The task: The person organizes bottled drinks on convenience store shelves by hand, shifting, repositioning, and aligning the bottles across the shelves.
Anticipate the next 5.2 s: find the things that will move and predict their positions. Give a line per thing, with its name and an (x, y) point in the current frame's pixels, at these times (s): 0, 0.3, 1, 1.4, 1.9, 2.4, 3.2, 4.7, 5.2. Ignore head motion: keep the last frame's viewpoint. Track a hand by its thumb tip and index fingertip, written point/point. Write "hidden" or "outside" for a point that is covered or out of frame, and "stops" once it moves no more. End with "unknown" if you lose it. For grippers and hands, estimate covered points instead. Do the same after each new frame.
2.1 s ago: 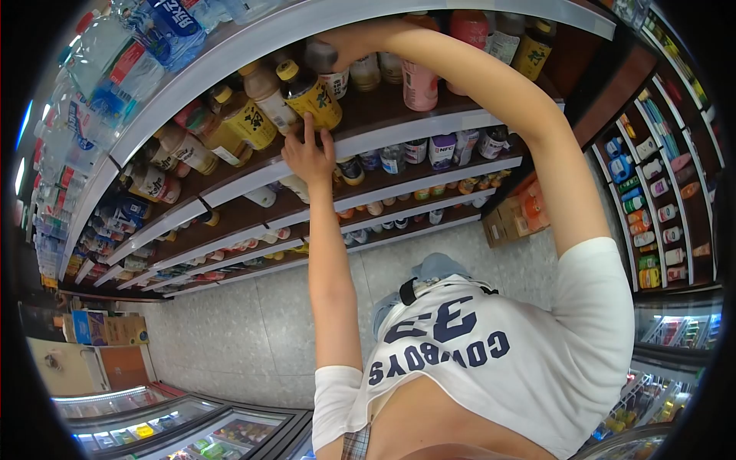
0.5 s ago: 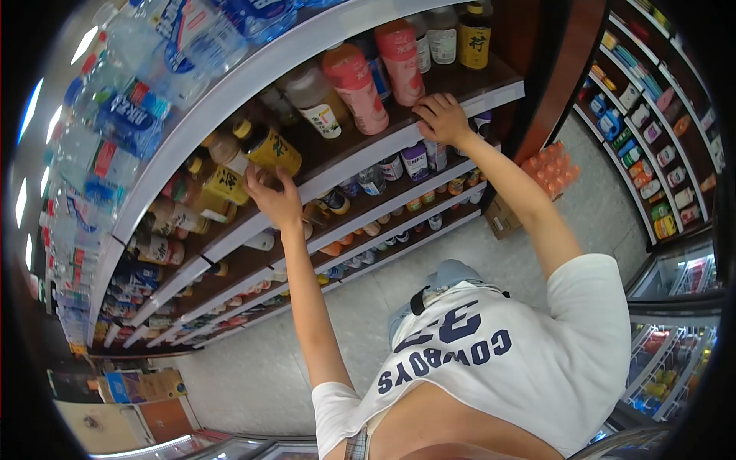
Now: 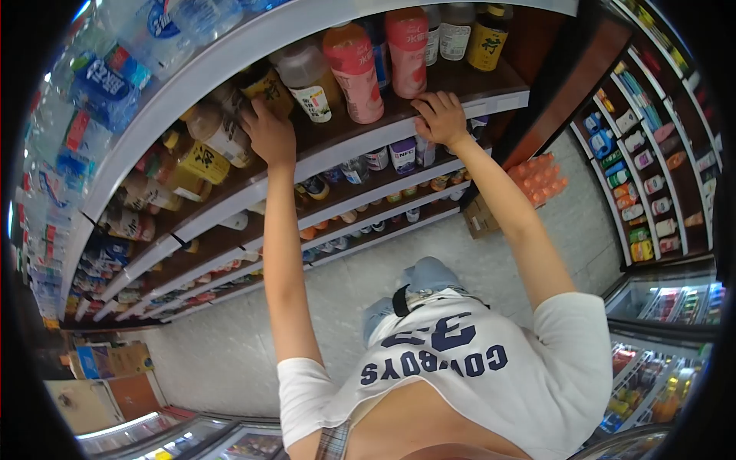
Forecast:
milk tea bottle with orange cap: (235, 103) (235, 103) (235, 103) (235, 103) (235, 103) (235, 103) (235, 103) (240, 115) (233, 136)
left hand: (280, 110)/(262, 97) (342, 134)/(330, 104) (373, 188)/(403, 169) (316, 173)/(309, 131) (381, 197)/(412, 180) (320, 181)/(327, 161) (234, 163)/(200, 153) (225, 79)/(211, 77) (199, 99)/(188, 88)

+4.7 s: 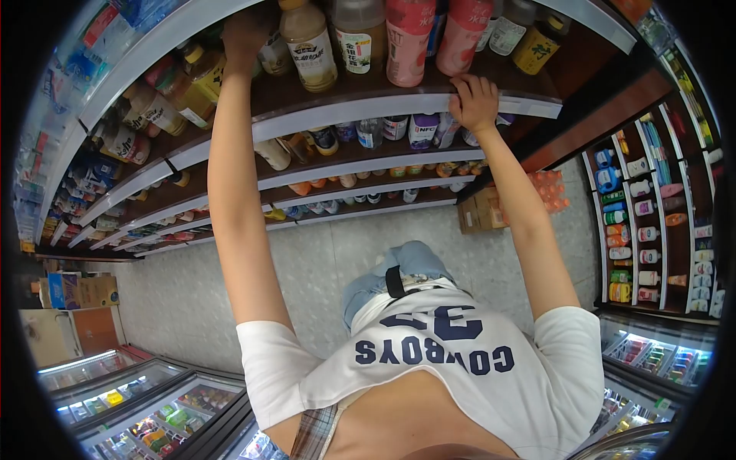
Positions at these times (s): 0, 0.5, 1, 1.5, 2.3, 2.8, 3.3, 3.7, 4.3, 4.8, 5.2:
tea bottle with yellow label and yellow cap: (207, 71) (207, 71) (207, 71) (207, 71) (207, 71) (217, 77) (231, 55) (236, 55) (243, 56) stops
milk tea bottle with orange cap: (309, 48) (309, 48) (309, 48) (309, 48) (309, 48) (309, 48) (309, 48) (309, 48) (309, 48) (289, 46) (279, 54)
milk tea bottle with orange cap: (271, 48) (261, 65) (259, 64) (259, 64) (259, 64) (259, 64) (259, 64) (252, 64) (213, 70) stops
left hand: (266, 9)/(251, 5) (236, 20)/(226, 8) (210, 2)/outside outside (198, 37)/(190, 39) (231, 95)/(217, 99) (225, 72)/(225, 74) (278, 80)/(231, 71) (291, 77)/(238, 68) (296, 75)/(239, 65) (265, 86)/(227, 85)

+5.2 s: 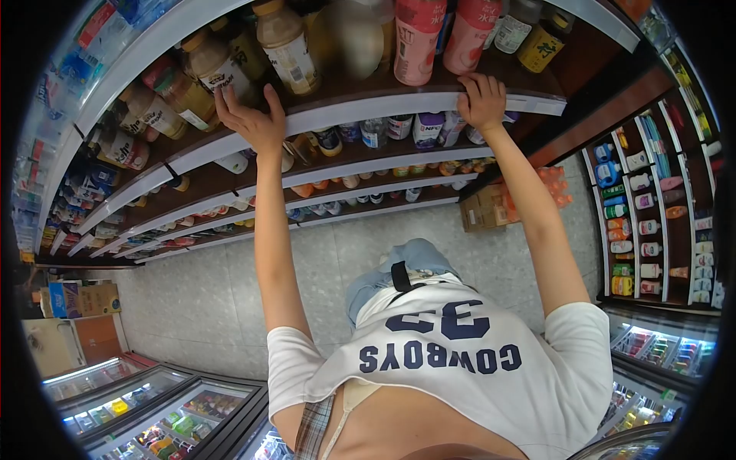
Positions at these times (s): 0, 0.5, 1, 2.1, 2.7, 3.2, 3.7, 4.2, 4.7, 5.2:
milk tea bottle with orange cap: (219, 70) (217, 70) (213, 82) (213, 82) (225, 65) (256, 69) stops
pale yellow drink bottle with green cap: (189, 100) (189, 100) (184, 99) (151, 125) (151, 123) (149, 126) (148, 124) stops
coconut drink bottle with white cap and red-white label: (202, 75) (202, 75) (202, 75) (202, 75) (202, 75) (202, 75) (208, 83) (200, 93) stops
pink drink bottle: hidden hidden (152, 99) (152, 99) (152, 99) (152, 99) (152, 99) (152, 99) (164, 93) (185, 78)
left hand: (270, 85)/(230, 84) (265, 91)/(232, 85) (192, 118)/(160, 120) (176, 134)/(148, 126) (186, 128)/(144, 127) (184, 126)/(143, 127) (186, 127)/(146, 128) (186, 127)/(146, 128) (170, 147)/(145, 144) (174, 142)/(161, 138)
right hand: (461, 93)/(462, 78) (459, 92)/(460, 77) (461, 91)/(463, 75) (297, 151)/(300, 140) (230, 110)/(224, 104) (187, 95)/(183, 83) (170, 61)/(171, 44) (161, 76)/(164, 59) (163, 64)/(166, 48) (158, 74)/(159, 52)

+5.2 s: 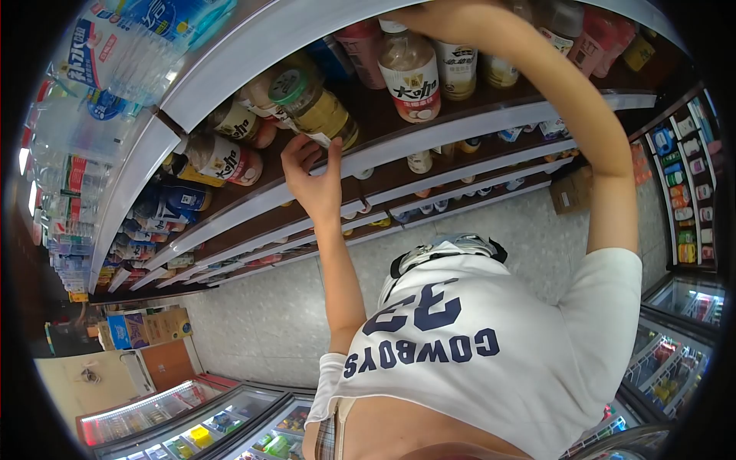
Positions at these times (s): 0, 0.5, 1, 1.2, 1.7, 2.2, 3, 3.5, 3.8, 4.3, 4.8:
pale yellow drink bottle with green cap: (315, 110) (336, 71) (331, 65) stops
coconut drink bottle with white cap and red-white label: (409, 74) (409, 74) (410, 71) (394, 73) (349, 93) (300, 114) (302, 120) stops
milk tea bottle with orange cap: (265, 98) (265, 98) (288, 101) (291, 101) (258, 142) (286, 162) (392, 66) (397, 76) stops
left hand: (338, 141)/(307, 137) (364, 96)/(334, 102) (310, 117)/(266, 118) (310, 102)/(263, 104) (280, 138)/(232, 147) (321, 167)/(250, 168) (421, 79)/(353, 55) (457, 151)/(455, 94) (480, 178)/(476, 107) (493, 225)/(496, 143) (489, 212)/(476, 141)
right hand: (372, 28)/outside (462, 123)/(465, 108) (421, 123)/(441, 83) (400, 117)/(425, 72) (367, 134)/(389, 100) (333, 145)/(351, 122) (456, 151)/(462, 148) (454, 148)/(451, 138) (473, 171)/(450, 129) (457, 176)/(424, 144) (452, 175)/(426, 155)

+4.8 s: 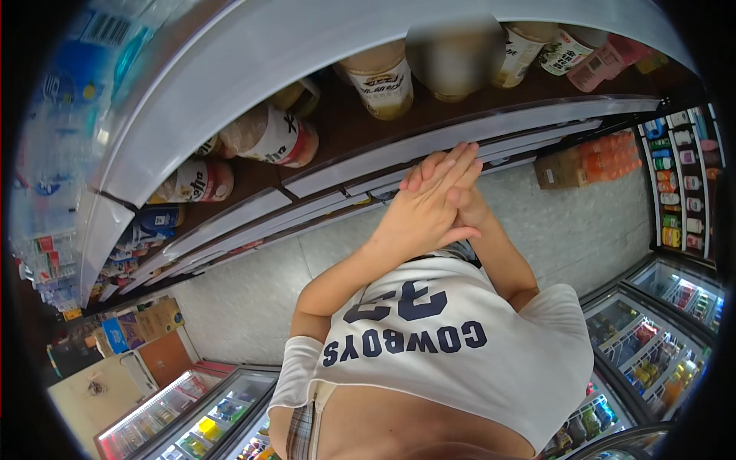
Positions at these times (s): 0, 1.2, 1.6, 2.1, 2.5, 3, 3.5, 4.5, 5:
left hand: (482, 239)/(474, 162) (382, 310)/(376, 240) (364, 312)/(343, 241) (324, 329)/(313, 264) (309, 323)/(298, 268) (304, 323)/(296, 279) (291, 318)/(280, 275) (268, 339)/(247, 298) (271, 317)/(253, 280)
right hand: (445, 201)/(415, 174) (331, 252)/(325, 228) (318, 263)/(307, 228) (289, 286)/(284, 246) (271, 299)/(269, 251) (264, 308)/(260, 258) (251, 299)/(252, 253) (222, 302)/(223, 255) (234, 305)/(228, 260)

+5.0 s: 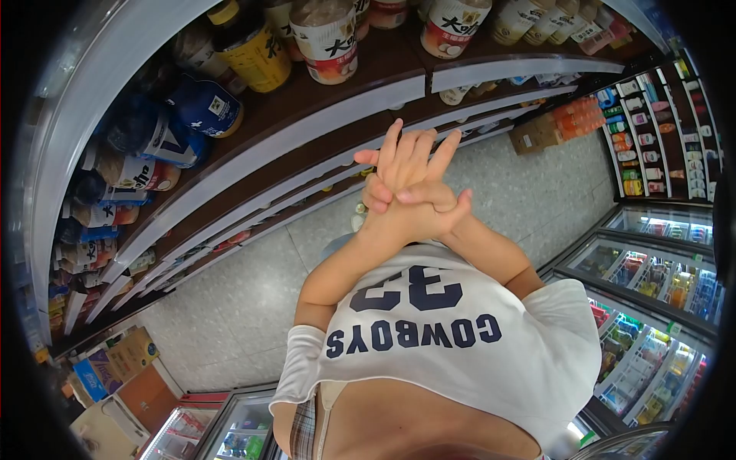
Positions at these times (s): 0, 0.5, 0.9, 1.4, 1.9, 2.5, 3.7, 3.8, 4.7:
left hand: (470, 196)/(465, 135) (467, 199)/(463, 138) (432, 144)/(420, 114) (429, 154)/(426, 132) (437, 162)/(439, 129) (443, 150)/(433, 130) (419, 171)/(405, 145) (420, 176)/(404, 150) (412, 174)/(398, 157)
right hand: (411, 191)/(362, 148) (412, 190)/(373, 155) (454, 141)/(363, 142) (401, 178)/(365, 153) (405, 191)/(377, 161) (421, 173)/(367, 153) (347, 230)/(345, 210) (347, 229)/(347, 210) (345, 209)/(345, 203)

